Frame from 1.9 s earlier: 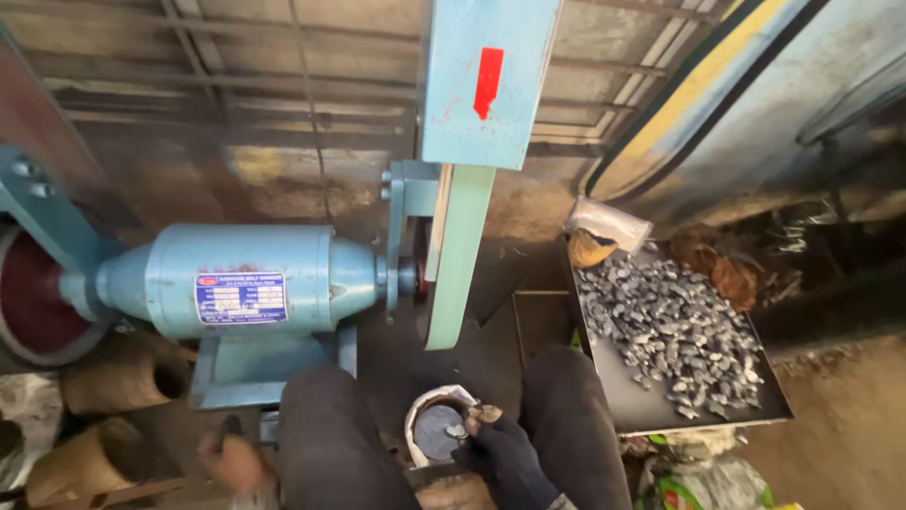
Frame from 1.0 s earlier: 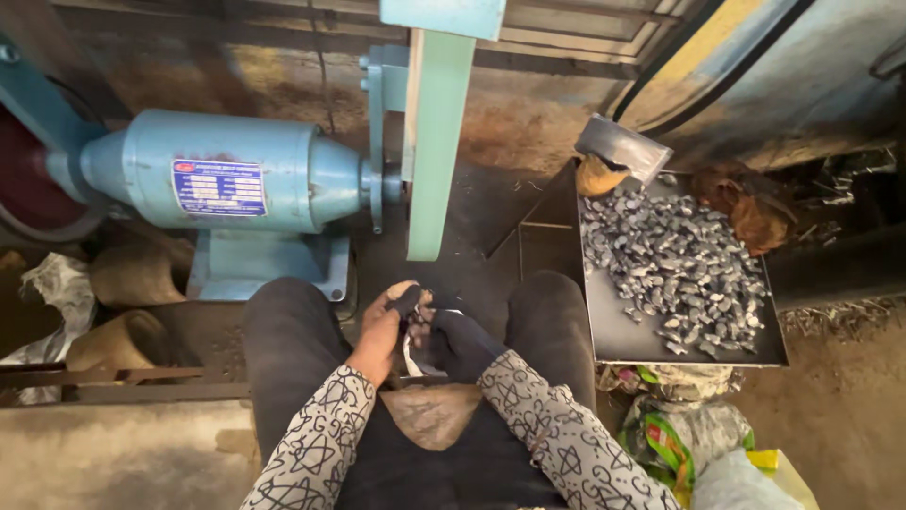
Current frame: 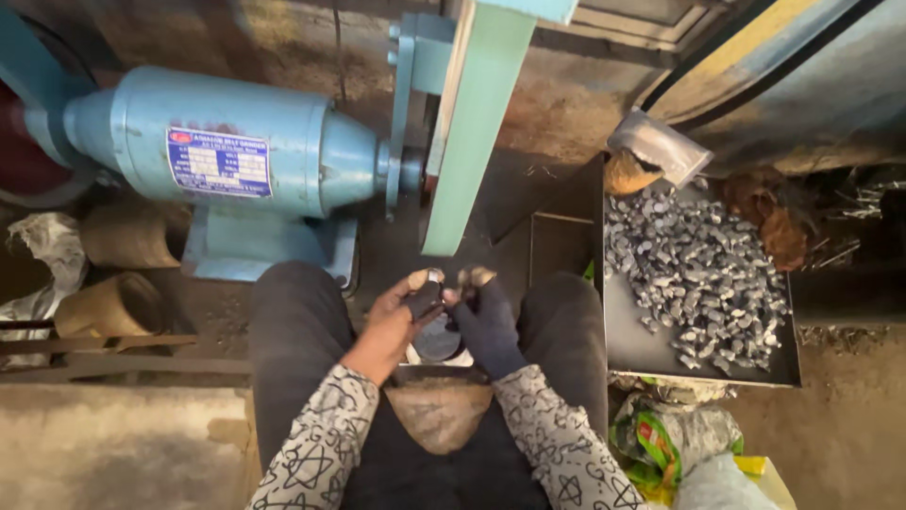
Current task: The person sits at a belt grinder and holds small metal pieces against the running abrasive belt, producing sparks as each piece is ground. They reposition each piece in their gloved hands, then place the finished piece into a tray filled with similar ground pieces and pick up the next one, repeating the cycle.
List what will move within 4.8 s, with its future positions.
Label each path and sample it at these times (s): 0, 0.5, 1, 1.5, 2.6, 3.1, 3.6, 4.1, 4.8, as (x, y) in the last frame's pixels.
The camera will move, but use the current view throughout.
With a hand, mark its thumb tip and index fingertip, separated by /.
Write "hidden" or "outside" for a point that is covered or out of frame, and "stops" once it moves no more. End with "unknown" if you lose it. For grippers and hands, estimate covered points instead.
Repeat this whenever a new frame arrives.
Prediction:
small metal piece: (436, 279) (450, 264) (449, 290) (450, 265) (442, 273) hidden hidden hidden hidden
small metal piece: hidden hidden hidden hidden hidden hidden (506, 282) (432, 298) (441, 302)
left hand: (433, 285)/(444, 270) (451, 286)/(461, 259) (440, 292)/(448, 274) (444, 286)/(450, 259) (431, 298)/(436, 264) (494, 385)/(516, 346) (456, 334)/(471, 286) (424, 290)/(432, 280) (428, 296)/(439, 276)
right hand: (447, 292)/(448, 284) (458, 264)/(451, 266) (455, 291)/(449, 294) (457, 261)/(452, 265) (449, 293)/(447, 292) (619, 305)/(622, 291) (524, 284)/(520, 283) (439, 300)/(432, 309) (446, 308)/(446, 299)

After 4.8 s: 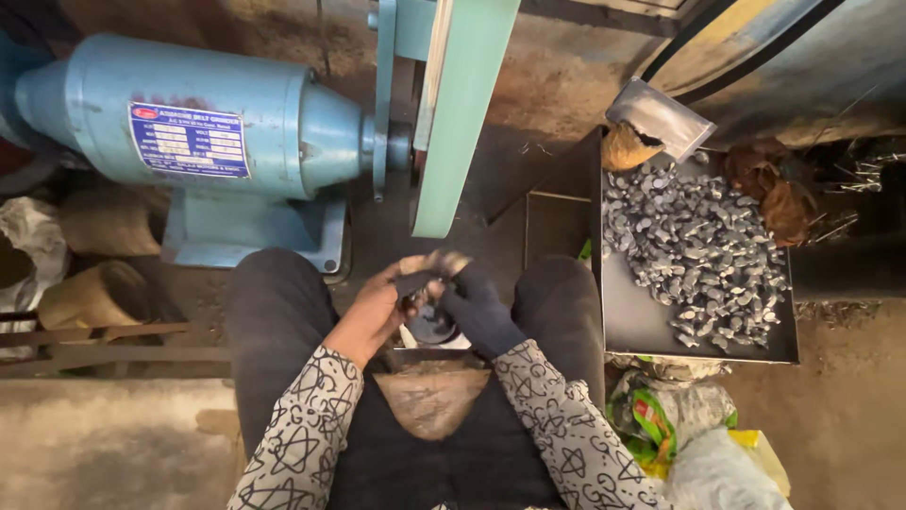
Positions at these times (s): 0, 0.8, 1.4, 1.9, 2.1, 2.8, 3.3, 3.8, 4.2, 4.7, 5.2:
small metal piece: (432, 280) (439, 276) (430, 275) (457, 257) (437, 260) (437, 256) hidden hidden hidden hidden hidden
small metal piece: hidden hidden hidden hidden hidden hidden hidden (592, 259) (419, 280) (433, 256) (433, 264)
left hand: (418, 274)/(429, 254) (431, 270)/(438, 255) (419, 258)/(427, 252) (445, 276)/(453, 253) (434, 281)/(437, 254) (421, 292)/(437, 254) (442, 348)/(456, 304) (460, 318)/(475, 286) (406, 266)/(411, 253) (420, 259)/(437, 250) (424, 265)/(434, 253)
right hand: (436, 287)/(437, 277) (441, 281)/(441, 279) (437, 280)/(438, 271) (469, 257)/(463, 259) (449, 279)/(444, 279) (447, 295)/(449, 278) (609, 304)/(611, 271) (586, 274)/(587, 257) (423, 294)/(417, 284) (437, 252)/(429, 264) (438, 276)/(440, 260)

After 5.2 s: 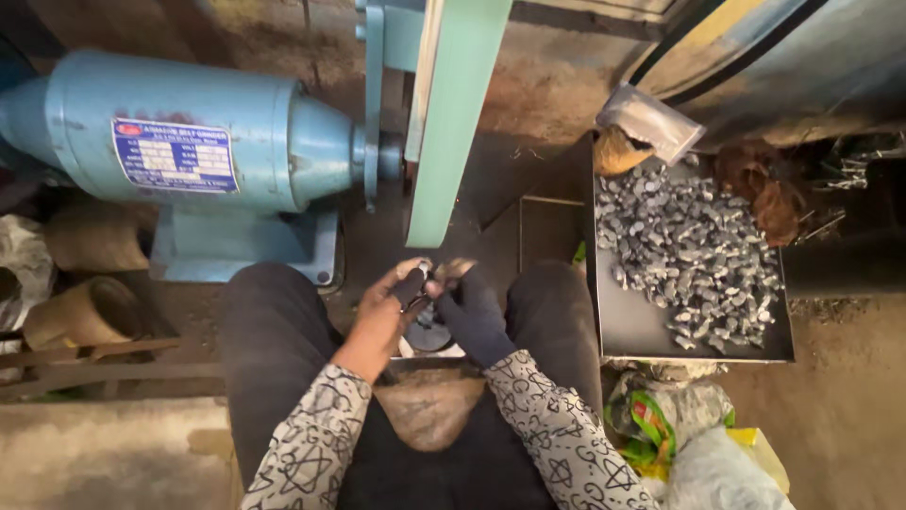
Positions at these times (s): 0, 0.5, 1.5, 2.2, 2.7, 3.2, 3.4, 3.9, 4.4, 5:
small metal piece: (426, 272) (440, 251) (439, 251) (430, 259) hidden hidden hidden hidden hidden hidden
small metal piece: hidden hidden hidden hidden hidden (450, 290) (415, 292) (424, 259) (413, 304) (450, 259)
left hand: (417, 273)/(428, 260) (441, 275)/(448, 249) (426, 268)/(437, 251) (423, 270)/(431, 260) (460, 390)/(482, 336) (436, 291)/(443, 280) (404, 278)/(405, 266) (420, 261)/(433, 255) (407, 287)/(416, 270) (437, 283)/(446, 260)
right hand: (432, 284)/(434, 268) (450, 251)/(443, 258) (448, 241)/(441, 246) (433, 276)/(430, 285) (597, 268)/(603, 254) (461, 296)/(468, 274) (427, 296)/(427, 284) (431, 256)/(423, 264) (427, 298)/(427, 282) (459, 258)/(446, 263)

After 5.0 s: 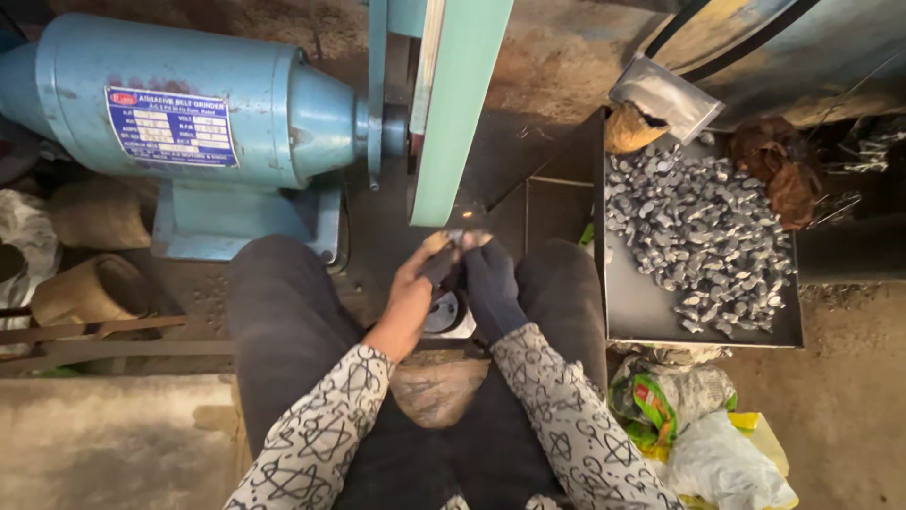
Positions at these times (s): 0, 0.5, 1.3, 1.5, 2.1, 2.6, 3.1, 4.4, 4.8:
small metal piece: (456, 238) (428, 264) (434, 251) (431, 236) hidden hidden hidden hidden hidden
small metal piece: hidden hidden hidden hidden hidden (440, 267) (413, 270) (454, 232) (433, 268)
left hand: (443, 262)/(451, 239) (421, 248)/(432, 242) (436, 262)/(440, 240) (430, 241)/(438, 239) (444, 323)/(457, 282) (429, 278)/(428, 243) (410, 257)/(426, 243) (448, 262)/(455, 237) (420, 257)/(429, 246)
right hand: (464, 237)/(452, 243) (436, 267)/(441, 264) (445, 271)/(439, 275) (432, 257)/(426, 267) (605, 247)/(626, 234) (443, 266)/(440, 262) (425, 270)/(413, 278) (462, 235)/(454, 239) (435, 277)/(440, 264)

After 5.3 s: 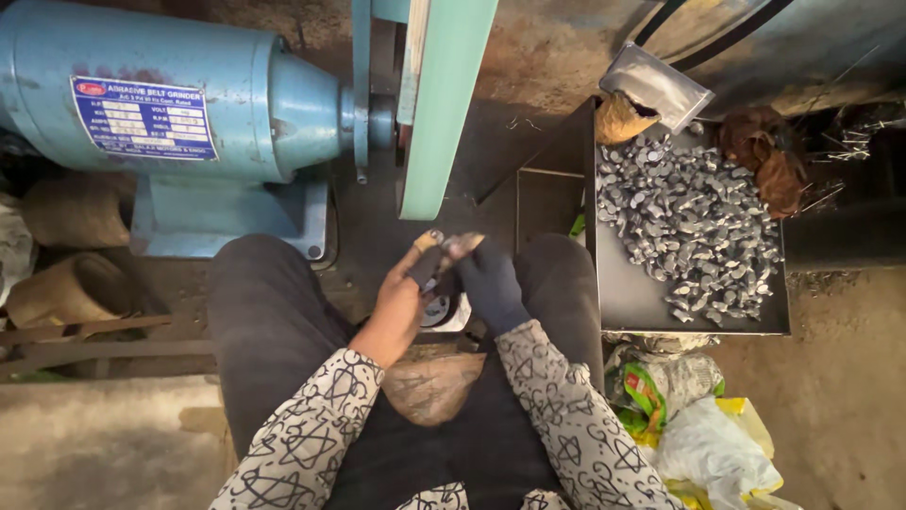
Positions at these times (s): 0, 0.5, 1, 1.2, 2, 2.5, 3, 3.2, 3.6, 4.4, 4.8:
small metal piece: (443, 244) (423, 232) hidden hidden hidden hidden hidden hidden hidden hidden hidden
small metal piece: hidden hidden hidden hidden (414, 261) (420, 239) (428, 239) (440, 222) (419, 257) (419, 232) (420, 238)
left hand: (431, 251)/(440, 234) (413, 250)/(424, 230) (432, 321)/(443, 280) (431, 323)/(445, 285) (402, 247)/(417, 240) (412, 234)/(428, 226) (415, 239)/(420, 225) (435, 253)/(440, 225) (411, 247)/(421, 238) (418, 251)/(424, 229) (418, 262)/(420, 238)
right hand: (453, 248)/(450, 246) (427, 258)/(429, 259) (602, 226)/(610, 218) (600, 237)/(608, 228) (419, 260)/(411, 273) (427, 236)/(417, 244) (436, 237)/(428, 248) (445, 227)/(438, 230) (427, 265)/(431, 255) (429, 257)/(420, 260) (435, 268)/(437, 255)

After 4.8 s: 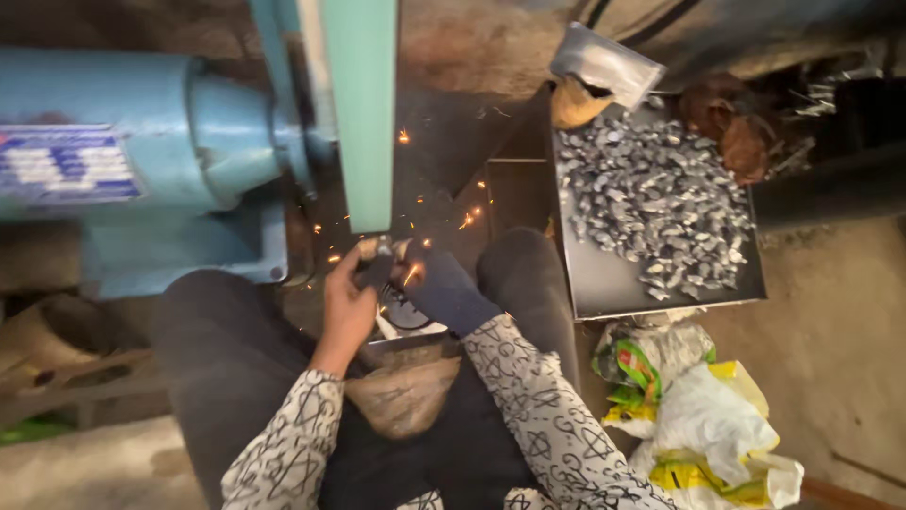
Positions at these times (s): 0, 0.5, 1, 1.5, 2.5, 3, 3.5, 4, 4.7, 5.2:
small metal piece: hidden hidden (373, 279) (381, 242) (395, 230) (385, 271) (403, 236) (379, 242) hidden hidden
left hand: (384, 272)/(384, 246) (416, 325)/(422, 285) (357, 264)/(362, 248) (373, 251)/(387, 241) (386, 255)/(398, 234) (374, 261)/(380, 249) (385, 257)/(399, 239) (377, 261)/(381, 237) (438, 326)/(459, 291) (366, 261)/(379, 254)
right hand: (401, 276)/(403, 262) (569, 226)/(574, 212) (383, 286)/(382, 271) (388, 252)/(380, 264) (405, 229)/(401, 235) (390, 281)/(393, 267) (417, 239)/(411, 242) (390, 263)/(390, 269) (572, 204)/(574, 197) (390, 279)/(383, 291)

